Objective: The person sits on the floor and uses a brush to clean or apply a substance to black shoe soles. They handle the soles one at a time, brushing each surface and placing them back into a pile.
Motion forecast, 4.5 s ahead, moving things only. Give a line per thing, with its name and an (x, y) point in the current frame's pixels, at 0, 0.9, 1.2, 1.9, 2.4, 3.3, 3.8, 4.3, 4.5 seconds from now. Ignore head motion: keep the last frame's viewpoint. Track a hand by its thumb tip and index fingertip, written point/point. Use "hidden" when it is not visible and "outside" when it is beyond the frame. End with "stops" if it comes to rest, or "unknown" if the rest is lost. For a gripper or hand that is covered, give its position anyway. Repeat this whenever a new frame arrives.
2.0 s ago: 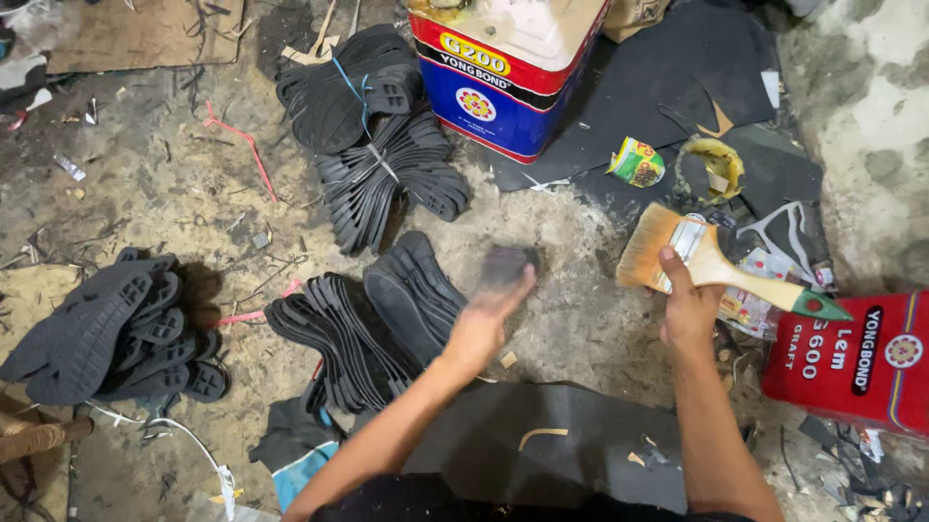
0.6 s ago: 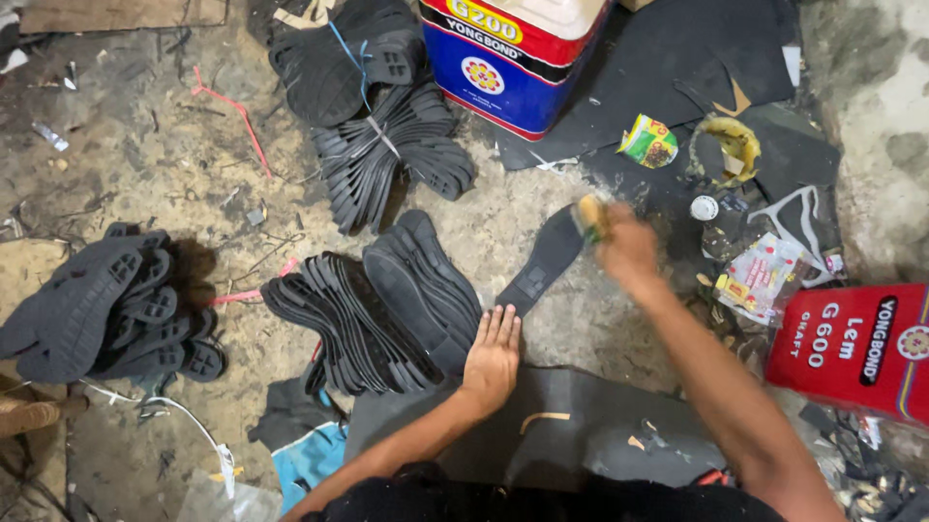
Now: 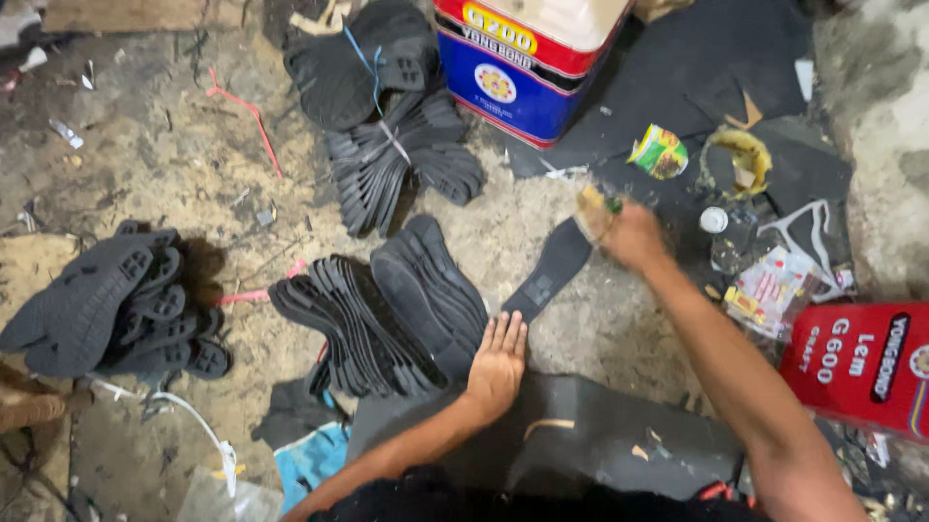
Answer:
wide wooden paintbrush with green handle tip: (598, 209) (603, 200) (660, 205) (666, 268) (656, 277) (639, 289) (588, 308) (508, 329) (568, 200)
black rubber shoe sole: (549, 271) (552, 270) (557, 265) (273, 180) (160, 160) stops
black rubber shoe sole: (417, 307) (417, 307) (417, 307) (417, 307) (417, 307) (446, 311) (533, 265) (537, 267) (533, 281)
left hand: (518, 358)/(520, 321) (509, 353)/(506, 319) (528, 334)/(521, 312) (252, 220)/(278, 209) (415, 271)/(384, 229) (473, 344)/(449, 283) (521, 355)/(523, 321) (508, 387)/(515, 351) (506, 390)/(513, 353)
right hand: (589, 205)/(607, 205) (581, 211)/(595, 213) (618, 210)/(622, 204) (630, 266)/(638, 251) (620, 275)/(624, 264) (603, 292)/(605, 291) (565, 318)/(566, 299) (533, 309)/(526, 299) (561, 237)/(555, 217)

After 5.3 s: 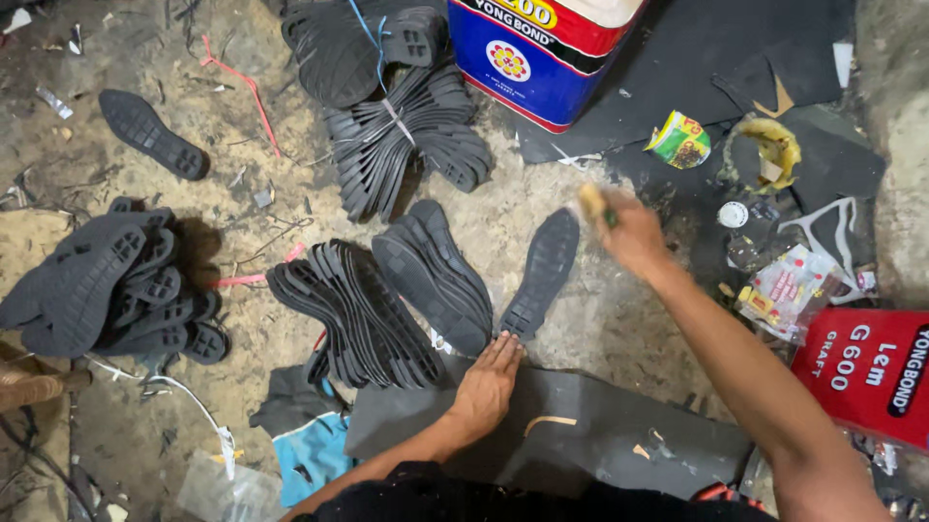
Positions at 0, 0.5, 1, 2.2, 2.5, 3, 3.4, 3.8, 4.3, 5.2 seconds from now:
wide wooden paintbrush with green handle tip: (597, 206) (613, 192) (704, 277) (569, 208) (519, 308) (644, 267) (694, 267) (713, 256) (660, 266) (589, 278)
black rubber shoe sole: (541, 276) (544, 268) (563, 279) (539, 273) (544, 258) (548, 260) (458, 194) (495, 243) (541, 298) (553, 257)
left hand: (505, 382)/(516, 346) (521, 340)/(520, 334) (580, 242)/(575, 225) (517, 368)/(522, 331) (518, 369)/(523, 333) (532, 330)/(510, 274) (447, 211)/(448, 199) (504, 289)/(515, 250) (521, 308)/(524, 275) (516, 348)/(514, 307)
right hand: (588, 222)/(591, 203) (595, 199)/(603, 183) (666, 259)/(686, 249) (540, 220)/(545, 201) (523, 304)/(520, 287) (608, 257)/(614, 253) (658, 256)/(675, 247) (678, 241)/(701, 227) (625, 261)/(632, 250) (558, 285)/(564, 278)

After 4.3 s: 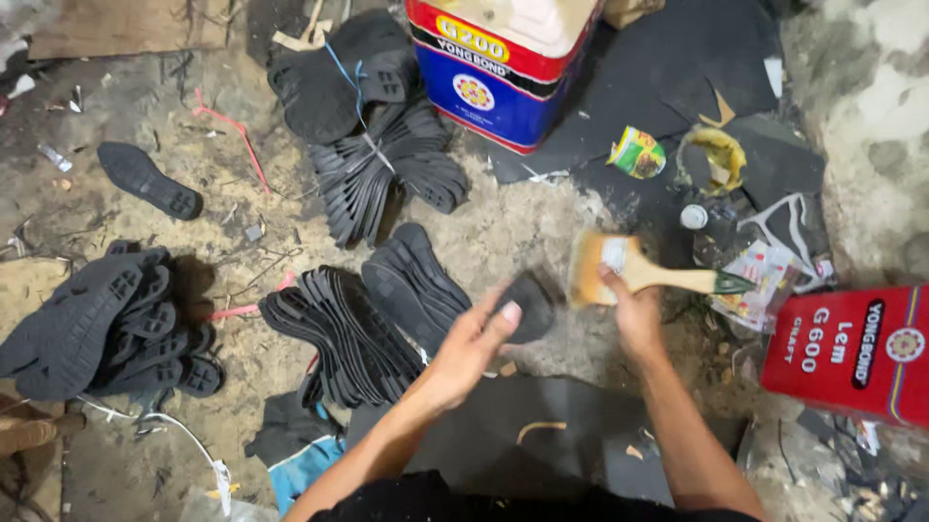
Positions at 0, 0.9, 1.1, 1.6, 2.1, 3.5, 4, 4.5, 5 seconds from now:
wide wooden paintbrush with green handle tip: (639, 273) (573, 291) (554, 259) (598, 200) (528, 306) (657, 278) (630, 290) (555, 316) (572, 310)
black rubber shoe sole: (525, 307) (536, 271) (535, 274) (541, 272) (540, 267) (144, 163) (161, 150) stops
left hand: (508, 320)/(509, 290) (510, 365)/(504, 325) (507, 366)/(503, 329) (509, 366)/(505, 329) (511, 370)/(505, 330) (312, 231)/(278, 213) (422, 298)/(377, 272) (458, 322)/(401, 288) (415, 323)/(366, 285)
right hand: (605, 270)/(611, 260) (544, 299)/(551, 293) (544, 263)/(549, 253) (583, 215)/(592, 208) (522, 296)/(517, 280) (623, 273)/(631, 262) (597, 290)/(603, 280) (532, 328)/(527, 315) (550, 319)/(544, 306)

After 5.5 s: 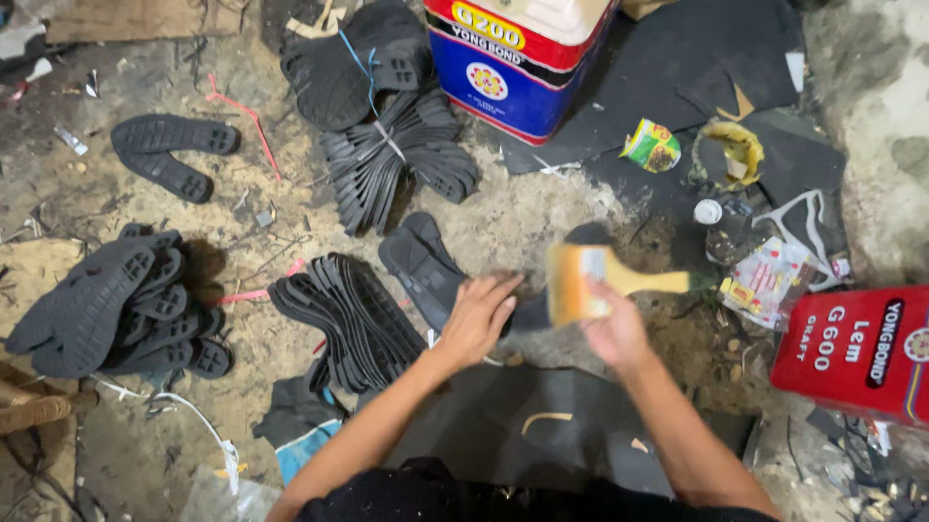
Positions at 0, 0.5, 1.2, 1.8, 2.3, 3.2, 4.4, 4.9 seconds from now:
wide wooden paintbrush with green handle tip: (615, 281) (648, 275) (562, 276) (592, 260) (608, 218) (695, 286) (508, 309) (532, 284)
black rubber shoe sole: (552, 290) (548, 288) (555, 286) (556, 289) (557, 284) (557, 291) (535, 268) (537, 273)
left hand: (510, 308)/(517, 286) (483, 317)/(484, 301) (512, 378)/(521, 342) (512, 381)/(521, 342) (511, 379)/(519, 342) (595, 268)/(582, 237) (518, 370)/(511, 340) (522, 369)/(513, 333)
right hand: (590, 281)/(578, 266) (619, 266)/(619, 255) (551, 295)/(536, 271) (581, 270)/(580, 248) (594, 243)/(604, 239) (664, 269)/(686, 265) (506, 308)/(497, 292) (533, 297)/(525, 280)

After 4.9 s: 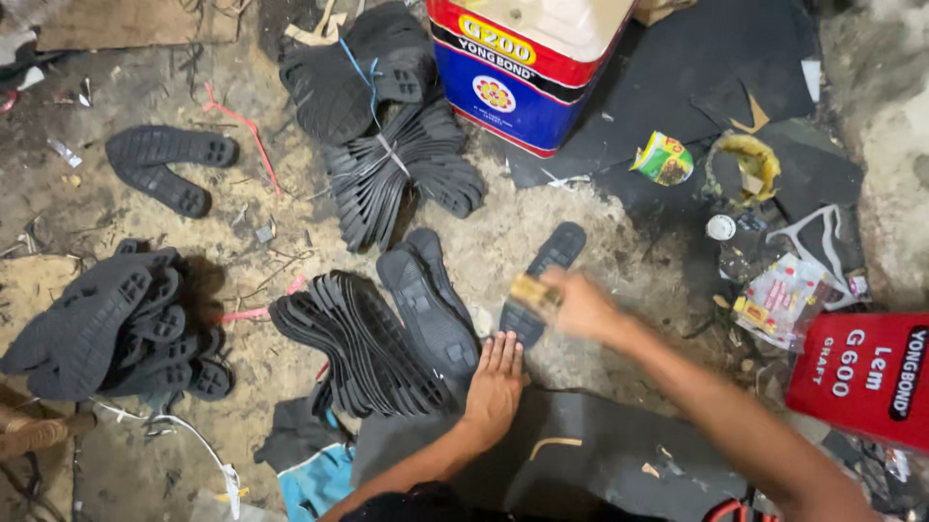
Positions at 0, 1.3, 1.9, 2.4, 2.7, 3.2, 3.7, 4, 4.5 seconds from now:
wide wooden paintbrush with green handle tip: (537, 294) (709, 278) (711, 274) (733, 273) (725, 268) (651, 279) (627, 241) (650, 243) (653, 261)
black rubber shoe sole: (541, 283) (519, 285) (502, 265) (79, 278) (527, 275) (536, 298) (538, 301) (545, 314) (563, 284)
left hand: (527, 380)/(517, 343) (512, 321)/(521, 297) (482, 317)/(503, 280) (222, 305)/(158, 283) (513, 321)/(523, 301) (503, 326)/(504, 311) (502, 333)/(508, 321) (525, 337)/(531, 314) (529, 343)/(530, 314)
right hand: (538, 307)/(529, 291) (663, 268)/(685, 248) (670, 262)/(684, 247) (689, 260)/(712, 242) (683, 258)/(704, 238) (607, 278)/(618, 271) (606, 240)/(616, 216) (616, 243)/(622, 236) (631, 248)/(638, 238)

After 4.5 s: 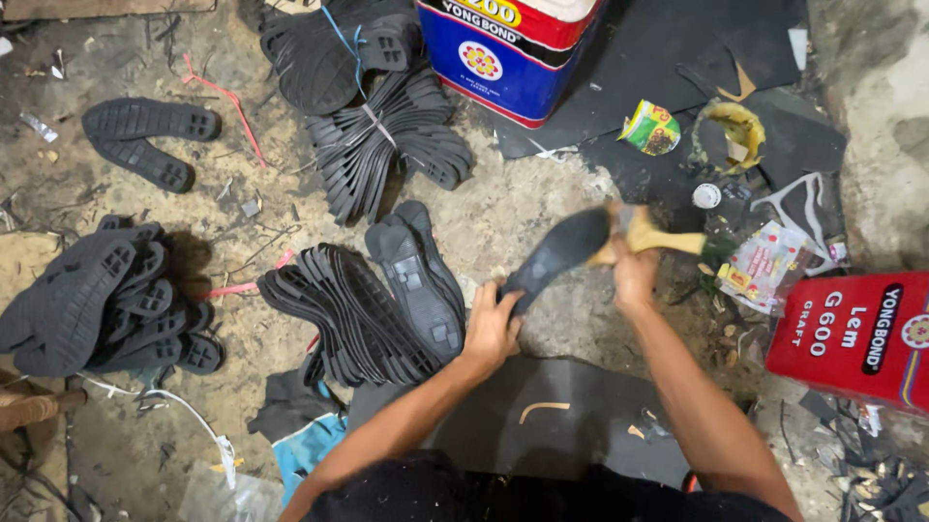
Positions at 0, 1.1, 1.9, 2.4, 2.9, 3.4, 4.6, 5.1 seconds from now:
wide wooden paintbrush with green handle tip: (642, 235) (606, 201) (531, 290) (628, 205) (536, 282) (581, 233) (676, 257) (639, 271)
black rubber shoe sole: (553, 260) (547, 254) (549, 251) (547, 254) (551, 248) (546, 254) (210, 108) (141, 127)
left hand: (520, 318)/(520, 290) (515, 348)/(518, 311) (501, 349)/(505, 312) (523, 329)/(513, 310) (512, 333)/(511, 296) (515, 337)/(512, 298) (218, 175)/(237, 153) (455, 242)/(423, 210)
right hand: (620, 223)/(627, 212) (601, 200)/(629, 212) (528, 289)/(537, 284) (588, 208)/(590, 201) (537, 296)/(545, 287) (565, 240)/(566, 235) (640, 248)/(652, 233) (603, 267)/(606, 261)

